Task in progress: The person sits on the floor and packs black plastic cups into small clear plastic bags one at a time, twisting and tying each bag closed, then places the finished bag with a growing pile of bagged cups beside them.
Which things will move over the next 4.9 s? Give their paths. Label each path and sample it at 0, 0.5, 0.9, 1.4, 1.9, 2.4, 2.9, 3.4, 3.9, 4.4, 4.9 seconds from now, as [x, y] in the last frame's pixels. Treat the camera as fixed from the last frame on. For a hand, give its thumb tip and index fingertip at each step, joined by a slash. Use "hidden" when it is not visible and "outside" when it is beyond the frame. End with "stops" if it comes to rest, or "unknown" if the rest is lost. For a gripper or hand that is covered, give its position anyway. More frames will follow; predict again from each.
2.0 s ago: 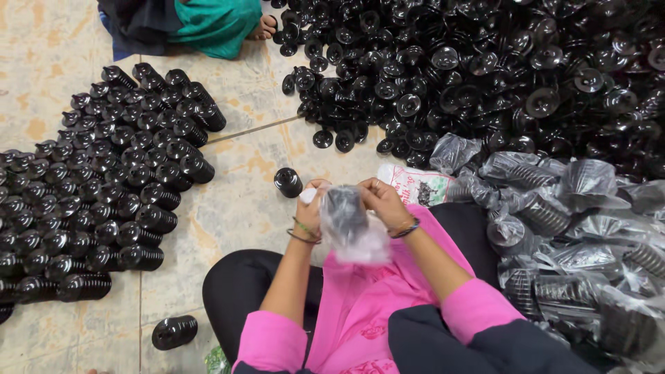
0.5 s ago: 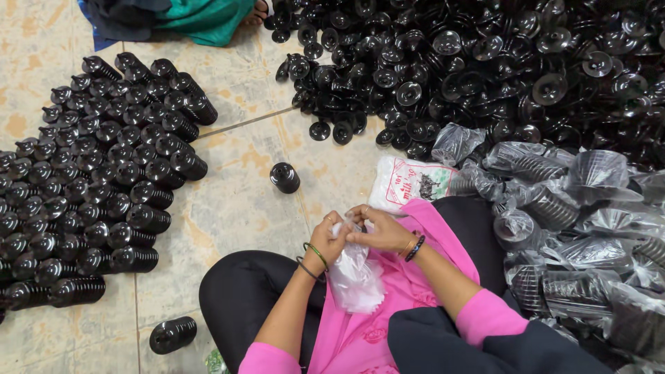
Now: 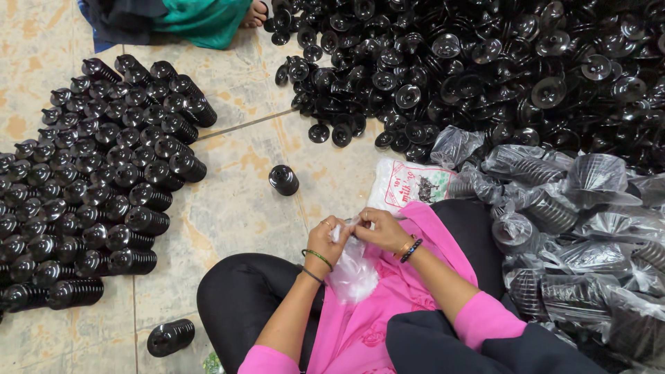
stack of black cups in a clear bag: [351, 231] [347, 236] [351, 227] [343, 217] [341, 217] [349, 227] [351, 225] [356, 244] [350, 225] [355, 214] [664, 256]
bunch of clear plastic bags: [351, 270] [348, 271] [327, 242] [351, 276] [341, 257] [342, 262] [344, 252] [330, 246] [346, 259] [340, 252] [274, 217]
left hand: [349, 229]/[341, 230] [346, 226]/[339, 229] [345, 233]/[345, 226] [341, 220]/[335, 222] [333, 219]/[332, 222] [352, 225]/[345, 223] [348, 223]/[342, 225] [349, 234]/[351, 229] [345, 223]/[339, 223] [333, 213]/[328, 218] [295, 186]/[271, 156]
right hand: [355, 230]/[359, 231] [353, 234]/[352, 230] [358, 223]/[358, 223] [357, 226]/[351, 216] [359, 228]/[359, 226] [359, 227]/[356, 216] [356, 231]/[356, 227] [360, 228]/[361, 227] [352, 230]/[355, 227] [374, 205]/[376, 203] [664, 209]/outside

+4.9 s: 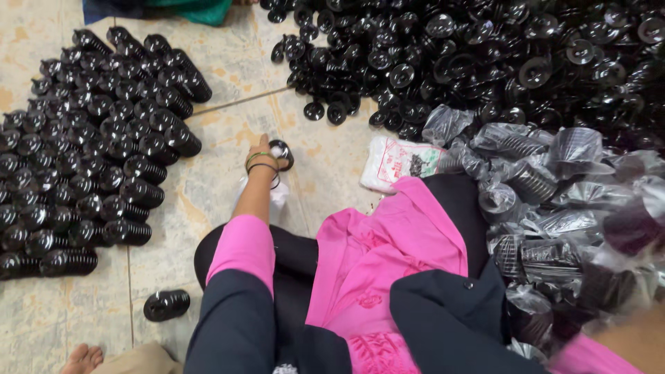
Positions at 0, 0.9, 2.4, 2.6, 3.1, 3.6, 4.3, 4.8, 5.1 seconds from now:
stack of black cups in a clear bag: [634, 223] [619, 284] stops
bunch of clear plastic bags: [268, 195] [329, 212] [302, 311] [305, 320] [332, 228] [333, 235] [309, 240] [329, 249] [336, 252]
stack of black cups: [279, 156] [334, 182] [334, 182] [334, 182] [334, 182] [339, 175] [342, 168] hidden hidden
clear plastic bag: hidden [335, 209] [339, 287] [341, 297] [334, 200] [339, 195] [338, 185] [341, 206] [356, 198]
left hand: [289, 164]/[266, 134] [322, 181]/[318, 171] [325, 261]/[316, 275] [324, 280]/[321, 286] [323, 177]/[327, 180] [324, 181]/[324, 186] [320, 199]/[314, 199] [341, 199]/[343, 200] [355, 213]/[349, 213]
right hand: [636, 183]/[638, 186] [333, 199]/[331, 190] [370, 250]/[364, 253] [384, 270]/[378, 271] [336, 169]/[338, 178] [339, 177]/[344, 176] [367, 184]/[375, 187] [347, 212]/[347, 209] [357, 192]/[356, 190]

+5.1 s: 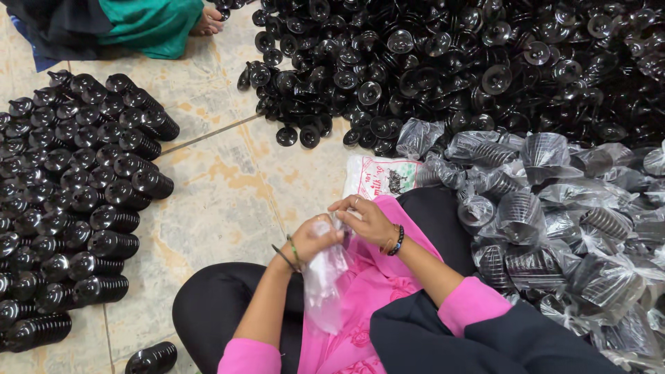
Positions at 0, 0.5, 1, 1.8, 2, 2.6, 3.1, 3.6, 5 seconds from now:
bunch of clear plastic bags: [325, 278] [328, 264] [327, 251] [321, 234] [325, 253] [319, 253] [331, 264] [324, 250] [329, 250]
clear plastic bag: [339, 220] [330, 220] [328, 215] [335, 227] [328, 216] [328, 215] [330, 217] [326, 217] [328, 212]
left hand: [340, 236]/[334, 235] [330, 221]/[323, 223] [324, 214]/[322, 218] [329, 219]/[327, 218] [328, 221]/[320, 222] [309, 209]/[306, 213] [331, 220]/[327, 220] stops
right hand: [339, 215]/[338, 213] [333, 227]/[332, 225] [332, 222]/[335, 218] [338, 217]/[338, 216] [331, 222]/[332, 217] [340, 206]/[342, 207] [335, 218]/[334, 214] [331, 220]/[328, 217] [334, 220]/[335, 215]

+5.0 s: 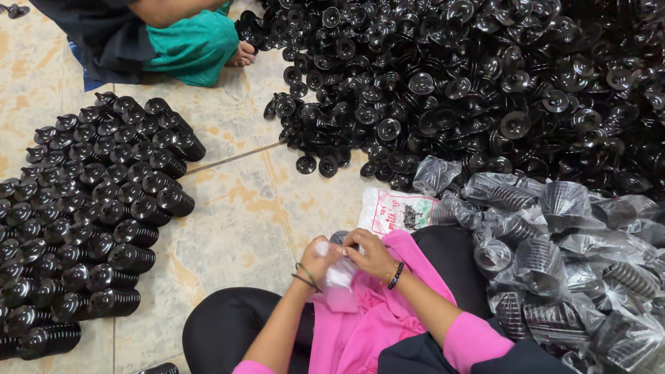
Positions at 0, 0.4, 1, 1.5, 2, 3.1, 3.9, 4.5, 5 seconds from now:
bunch of clear plastic bags: [339, 280] [340, 287] [328, 283] [327, 276] [190, 323] [102, 361] [177, 302] [182, 254] [157, 230]
stack of black cups: [341, 241] [343, 243] [381, 220] hidden hidden hidden hidden hidden hidden
clear plastic bag: [341, 241] [343, 243] [382, 221] hidden hidden hidden hidden hidden hidden
large cluster of black cup stacks: [98, 270] [98, 270] [98, 270] [98, 270] [98, 270] [117, 269] [213, 260] [257, 268] [257, 268]
small cluster of black cup stacks: [146, 204] [146, 204] [146, 204] [146, 204] [146, 204] [146, 204] [146, 204] [146, 204] [152, 158]
left hand: [342, 249]/[335, 249] [338, 245]/[334, 247] [329, 240]/[324, 245] [328, 234]/[321, 239] [136, 279]/[133, 279] [37, 306]/[65, 297] [206, 239]/[215, 235] [153, 208]/[144, 204] [114, 186]/[128, 185]
right hand: [346, 250]/[348, 245] [346, 249]/[346, 246] [395, 208]/[384, 211] [605, 260]/[609, 269] [358, 209]/[365, 202] [107, 228]/[110, 205] [205, 239]/[193, 214] [173, 137]/[172, 110] unknown

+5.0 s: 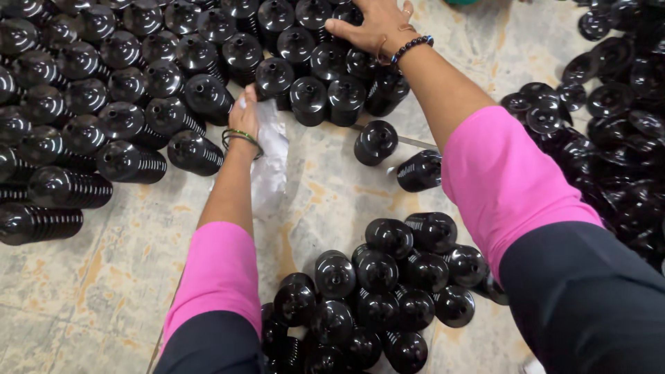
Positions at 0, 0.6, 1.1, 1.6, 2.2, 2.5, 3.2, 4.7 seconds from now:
bunch of clear plastic bags: [265, 154] [281, 183] [300, 217] [324, 226] [228, 259] outside [222, 330] hidden
large cluster of black cup stacks: [372, 296] [372, 296] [372, 296] [372, 296] [372, 296] [372, 296] [368, 270] [430, 301]
small cluster of black cup stacks: [327, 75] [356, 130] [400, 210] [426, 256] [486, 259] stops
left hand: [250, 70]/[259, 72] [292, 97]/[309, 100] [347, 163]/[356, 169] [389, 206]/[388, 213] [273, 181]/[278, 181] [220, 343]/[194, 297] [307, 299]/[294, 259] [332, 287]/[319, 238]

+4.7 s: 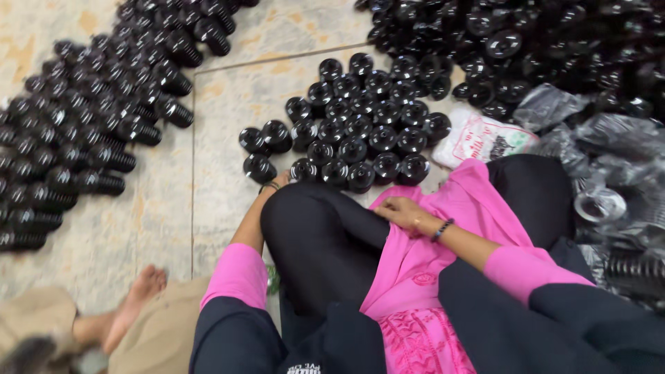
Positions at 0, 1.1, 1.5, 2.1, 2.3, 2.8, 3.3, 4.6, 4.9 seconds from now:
bunch of clear plastic bags: hidden [299, 265] [364, 224] [355, 233] [378, 222] [400, 234] [405, 239] [407, 221] [401, 218]
stack of black cups: hidden hidden hidden hidden hidden [440, 173] [440, 173] [440, 173] [425, 176]
clear plastic bag: hidden hidden hidden hidden [374, 243] [405, 243] [406, 236] [395, 179] [396, 185]
left hand: [309, 189]/[292, 166] [312, 207]/[318, 200] [370, 183]/[364, 184] [348, 170]/[352, 168] [373, 160]/[373, 154] [409, 192]/[403, 190] [403, 183]/[397, 198] [390, 178]/[389, 177] [383, 184]/[378, 182]
right hand: [375, 210]/[380, 210] [393, 191]/[400, 173] [383, 211]/[384, 204] [383, 196]/[386, 189] [412, 166]/[401, 160] [433, 189]/[427, 183] [428, 180]/[424, 183] [408, 161]/[411, 167] [412, 178]/[407, 180]

